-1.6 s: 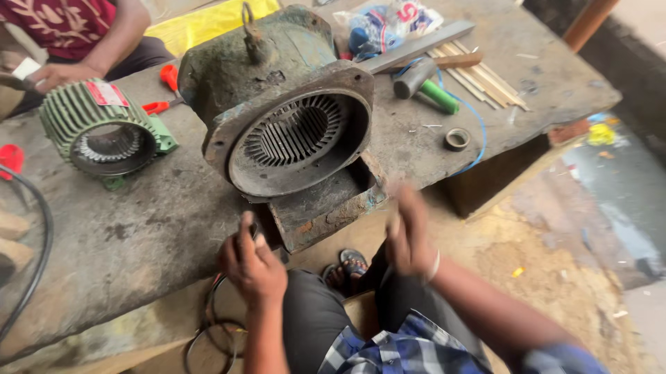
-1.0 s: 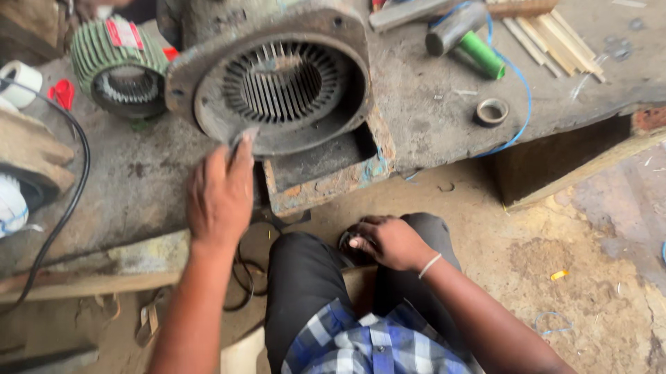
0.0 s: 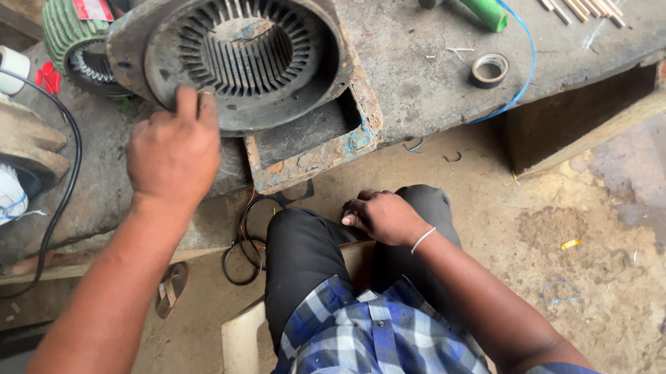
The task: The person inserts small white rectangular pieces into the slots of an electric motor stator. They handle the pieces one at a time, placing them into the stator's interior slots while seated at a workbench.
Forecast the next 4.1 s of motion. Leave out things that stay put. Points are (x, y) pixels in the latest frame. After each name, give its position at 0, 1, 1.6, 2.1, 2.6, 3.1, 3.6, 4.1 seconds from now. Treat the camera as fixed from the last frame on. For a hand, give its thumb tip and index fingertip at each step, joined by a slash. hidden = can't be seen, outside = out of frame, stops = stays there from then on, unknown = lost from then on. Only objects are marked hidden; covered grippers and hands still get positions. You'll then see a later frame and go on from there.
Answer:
small dark sandpaper piece: (205, 91) (191, 78) hidden hidden hidden (195, 98) (207, 90) (197, 90)
left hand: (201, 122)/(198, 100) (182, 104)/(177, 92) (195, 115)/(200, 91) (197, 118)/(201, 94) (198, 114)/(207, 88) (203, 123)/(203, 105) (210, 113)/(212, 94) (198, 118)/(192, 103)
right hand: (343, 220)/(347, 212) (328, 209)/(333, 201) (330, 211)/(334, 202) (330, 212)/(333, 205) (332, 211)/(337, 203) (334, 211)/(338, 202) stops

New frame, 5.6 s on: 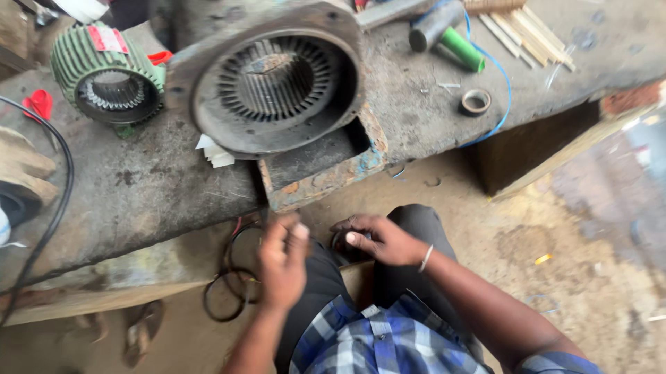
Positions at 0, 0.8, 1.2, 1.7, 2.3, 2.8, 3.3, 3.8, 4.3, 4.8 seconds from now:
small dark sandpaper piece: (266, 218) (301, 121) (306, 120) (294, 136) (299, 123) (297, 114) (297, 118) (267, 136) (283, 123) (289, 118)
left hand: (302, 225)/(303, 218) (340, 243)/(346, 229) (344, 246)/(350, 233) (342, 246)/(347, 233) (339, 246)/(345, 234) (341, 249)/(347, 236) stops
right hand: (348, 239)/(337, 229) (316, 137)/(307, 116) (310, 139)/(303, 114) (309, 151)/(297, 122) (306, 137)/(309, 120) (305, 122)/(304, 109) (301, 127)/(301, 110) (288, 152)/(273, 125) (305, 134)/(280, 113) (314, 134)/(298, 116)

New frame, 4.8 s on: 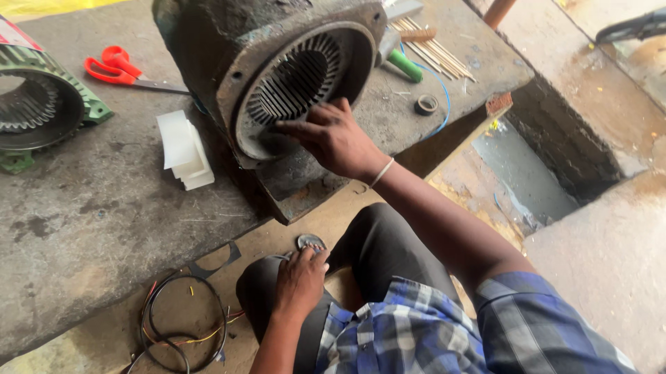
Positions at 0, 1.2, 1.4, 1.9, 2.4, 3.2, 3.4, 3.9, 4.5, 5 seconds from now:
small dark sandpaper piece: (273, 132) (305, 130) (306, 130) (305, 126) (299, 122) (315, 127) (312, 119) (319, 115) stops
right hand: (300, 146)/(283, 129) (321, 140)/(304, 125) (322, 135)/(309, 125) (325, 135)/(308, 120) (320, 139)/(305, 120) (325, 135)/(315, 121) (331, 133)/(313, 116) (334, 132)/(316, 113) (331, 131)/(316, 111) (334, 133)/(320, 116)

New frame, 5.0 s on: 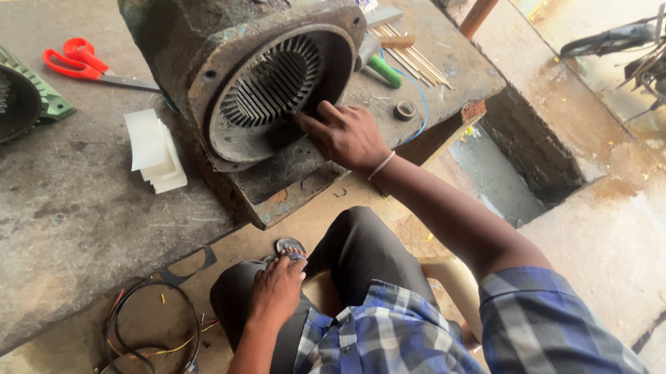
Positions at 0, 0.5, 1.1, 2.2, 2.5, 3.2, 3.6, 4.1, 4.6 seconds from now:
small dark sandpaper piece: (293, 118) (292, 114) (291, 123) (419, 161) (407, 167) (393, 172) (390, 174) stops
left hand: (303, 274)/(302, 261) (303, 275)/(302, 261) (304, 276)/(302, 261) outside outside outside outside outside outside
right hand: (310, 137)/(296, 119) (306, 130)/(296, 113) (299, 120)/(297, 123) (422, 168)/(420, 161) (410, 171)/(404, 166) (401, 177)/(392, 175) (398, 179)/(389, 176) stops

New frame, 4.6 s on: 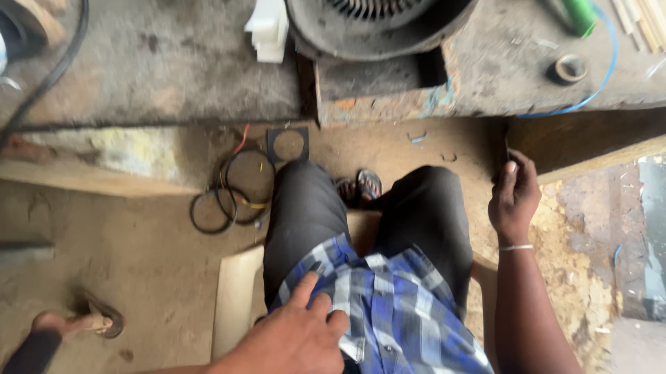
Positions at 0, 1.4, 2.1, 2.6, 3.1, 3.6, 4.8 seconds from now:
small dark sandpaper piece: (507, 149) (494, 153) (419, 38) (402, 29) hidden hidden (395, 47)
folded white paper slip: hidden (263, 284) (265, 175) (268, 170) (296, 145) (334, 175) (332, 186)
left hand: (317, 359)/(301, 354) (270, 317)/(272, 314) (261, 177)/(266, 169) (265, 172)/(269, 165) (290, 150)/(280, 141) (319, 178)/(319, 154) (326, 180)/(326, 168)
right hand: (510, 164)/(505, 153) (497, 165)/(494, 154) (422, 52)/(418, 26) (426, 62)/(415, 29) unknown

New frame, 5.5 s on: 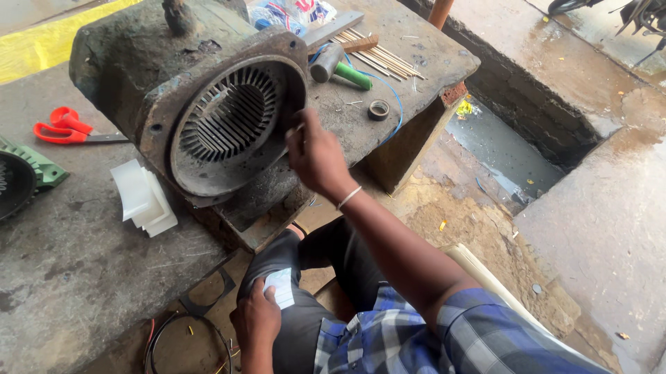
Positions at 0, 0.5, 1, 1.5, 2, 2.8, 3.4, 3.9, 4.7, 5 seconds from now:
small dark sandpaper piece: (295, 123) (283, 104) (266, 116) (266, 113) (273, 105) (272, 108) (278, 105) (274, 110) (268, 102) (275, 112)
right hand: (286, 137)/(290, 125) (280, 129)/(276, 110) (275, 129)/(269, 105) (279, 124)/(277, 99) (284, 110)/(274, 103) (272, 115)/(272, 113) (275, 121)/(279, 98) (273, 130)/(268, 108) (282, 105)/(271, 108) (281, 114)/(271, 107)

